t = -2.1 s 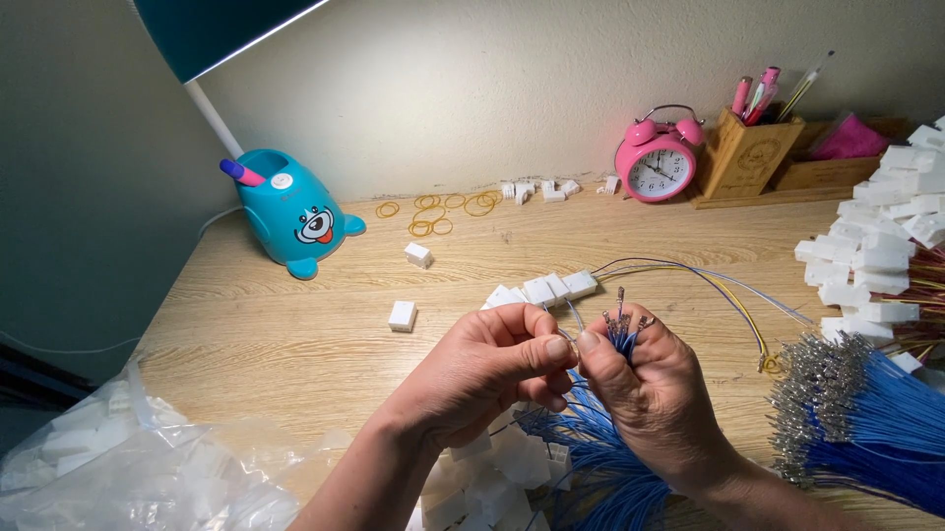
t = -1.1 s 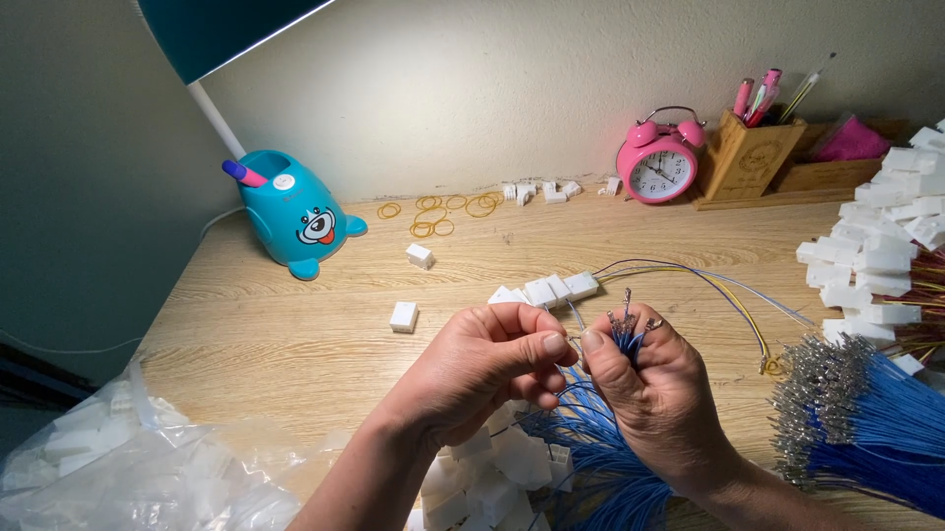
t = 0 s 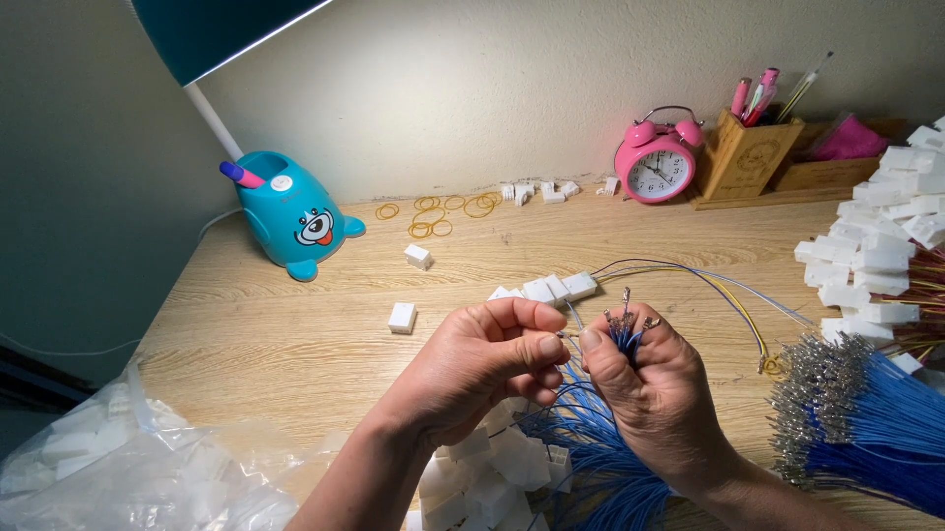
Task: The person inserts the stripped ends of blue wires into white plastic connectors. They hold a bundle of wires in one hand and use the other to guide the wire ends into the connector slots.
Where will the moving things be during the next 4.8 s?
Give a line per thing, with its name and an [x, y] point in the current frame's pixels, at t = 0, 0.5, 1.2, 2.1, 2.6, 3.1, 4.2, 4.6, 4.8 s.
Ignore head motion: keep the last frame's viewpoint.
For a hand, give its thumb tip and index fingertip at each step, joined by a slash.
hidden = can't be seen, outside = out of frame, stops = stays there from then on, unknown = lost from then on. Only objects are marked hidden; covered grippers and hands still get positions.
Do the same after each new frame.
left hand: [558, 345]/[557, 327] [563, 338]/[569, 335] [556, 328]/[569, 329] [560, 328]/[571, 327] [573, 333]/[577, 296] [571, 326]/[588, 308] [540, 309]/[561, 309] [542, 308]/[554, 321] [542, 308]/[545, 321]
right hand: [588, 340]/[589, 349] [589, 339]/[595, 348] [588, 335]/[592, 344] [588, 336]/[592, 348] [572, 347]/[583, 357] [567, 349]/[589, 370] [569, 336]/[578, 361] stops

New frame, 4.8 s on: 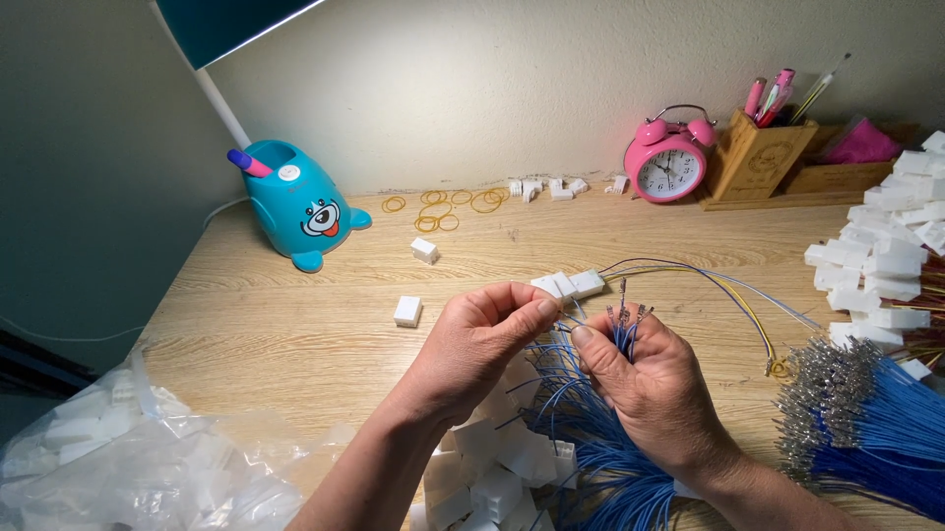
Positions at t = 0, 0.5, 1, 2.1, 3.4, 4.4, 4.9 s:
left hand: [553, 303]/[554, 316] [553, 305]/[551, 316] [553, 311]/[554, 315] [550, 312]/[554, 304] [558, 325]/[566, 309] [568, 334]/[571, 328] [568, 334]/[572, 330]

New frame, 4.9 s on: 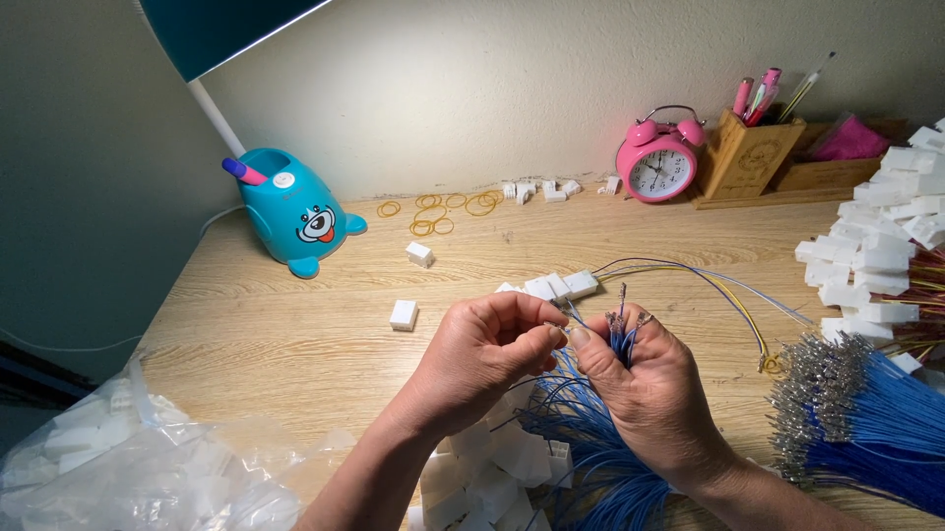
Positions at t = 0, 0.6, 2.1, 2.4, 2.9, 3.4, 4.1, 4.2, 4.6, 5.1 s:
bundle of blue wires with metal terminals: [622, 341] [624, 338] [558, 287] [559, 289] [560, 290] [562, 288] [560, 298] stops
left hand: [560, 334]/[565, 331] [562, 333]/[567, 329] [509, 288]/[515, 288] [504, 290]/[508, 294] [507, 295]/[513, 302] [509, 288]/[510, 304] [510, 296]/[513, 298] [513, 300]/[514, 296] [508, 296]/[516, 295] [511, 300]/[492, 289]
right hand: [578, 337]/[583, 350] [580, 335]/[586, 346] [529, 283]/[530, 298] [527, 292]/[528, 302] [528, 292]/[534, 306] [529, 288]/[539, 310] [532, 294]/[536, 312] [532, 295]/[533, 309] [532, 293]/[534, 312] [534, 291]/[541, 308]

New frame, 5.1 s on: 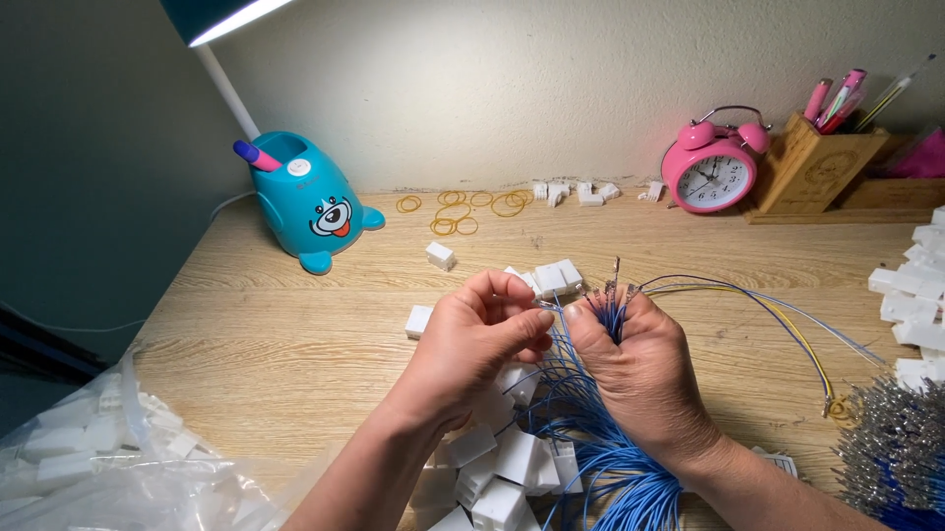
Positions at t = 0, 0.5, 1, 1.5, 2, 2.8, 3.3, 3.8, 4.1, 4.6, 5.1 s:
left hand: [548, 319]/[526, 304] [552, 314]/[557, 311] [545, 314]/[550, 317] [551, 313]/[540, 304] [547, 304]/[553, 319] [549, 310]/[551, 314] [548, 308]/[552, 320] stops

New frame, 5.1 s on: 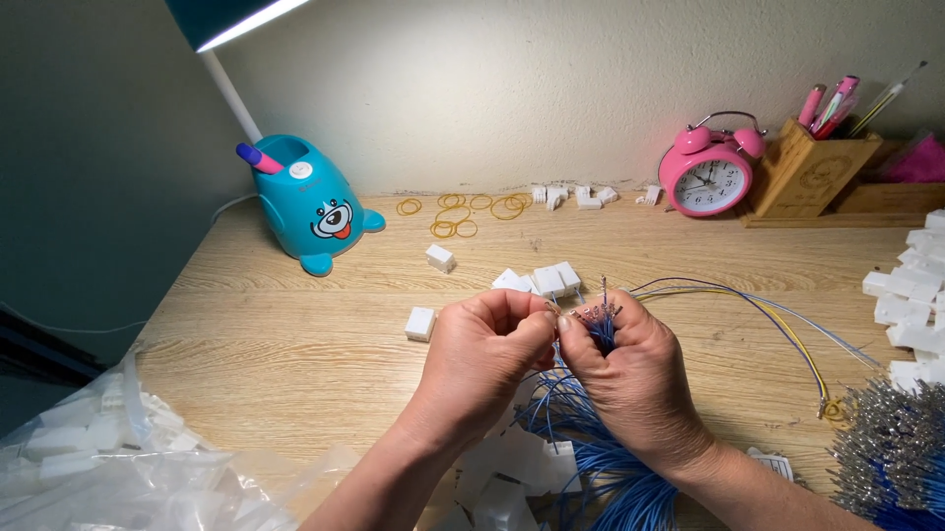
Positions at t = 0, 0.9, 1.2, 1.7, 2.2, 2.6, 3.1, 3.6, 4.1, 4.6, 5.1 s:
bundle of blue wires with metal terminals: [602, 332] [606, 324] [606, 320] [606, 323] [603, 330] [607, 321] [605, 322] [612, 315] stops
left hand: [553, 318]/[555, 325] [554, 314]/[563, 321] [558, 312]/[562, 311] [556, 312]/[559, 325] [549, 317]/[553, 326] [546, 298]/[553, 312] [550, 304]/[549, 321] [542, 295]/[545, 304] [553, 313]/[546, 323] stops
right hand: [567, 322]/[575, 336] [567, 317]/[579, 335] [569, 314]/[570, 323] [568, 317]/[570, 332] [561, 326]/[575, 341] [569, 314]/[575, 338] [564, 316]/[569, 337] [571, 308]/[583, 335] [571, 308]/[591, 351] [572, 309]/[589, 354] [569, 311]/[582, 335]

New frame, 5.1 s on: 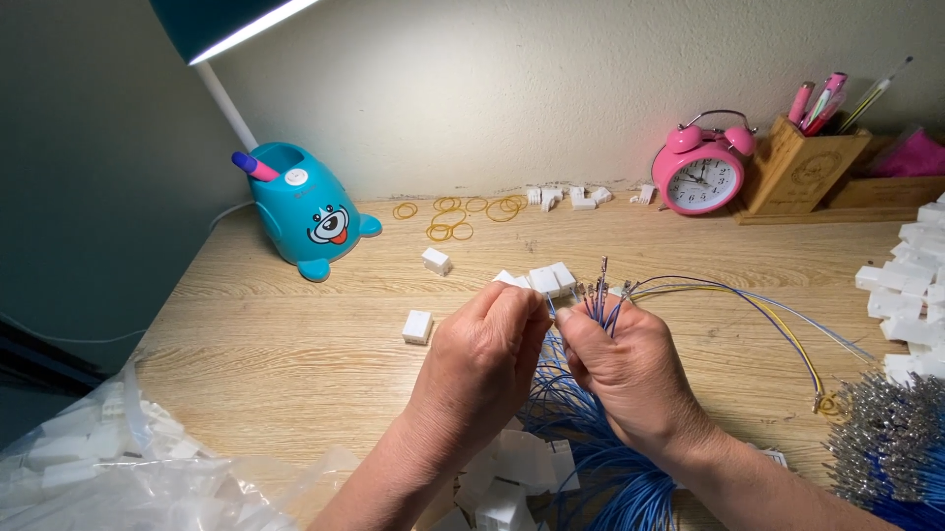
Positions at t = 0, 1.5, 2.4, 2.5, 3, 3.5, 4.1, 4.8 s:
bundle of blue wires with metal terminals: [604, 316] [603, 314] [595, 323] [594, 323] [597, 314] [596, 294] [590, 291] [581, 294]
white plastic connector: [416, 326] [416, 326] [416, 326] [416, 326] [416, 326] [416, 326] [418, 323] [432, 270]
left hand: [541, 311]/[533, 325] [514, 287]/[521, 310] [540, 322]/[532, 336] [539, 323]/[532, 333] [536, 307]/[536, 313] [423, 266]/[432, 251] [442, 316]/[438, 306] [450, 279]/[441, 247]
right hand: [562, 311]/[575, 335] [562, 308]/[574, 337] [555, 318]/[564, 338] [554, 319]/[562, 340] [551, 309]/[561, 328] [563, 295]/[565, 308] [562, 290]/[560, 302] [552, 305]/[562, 325]

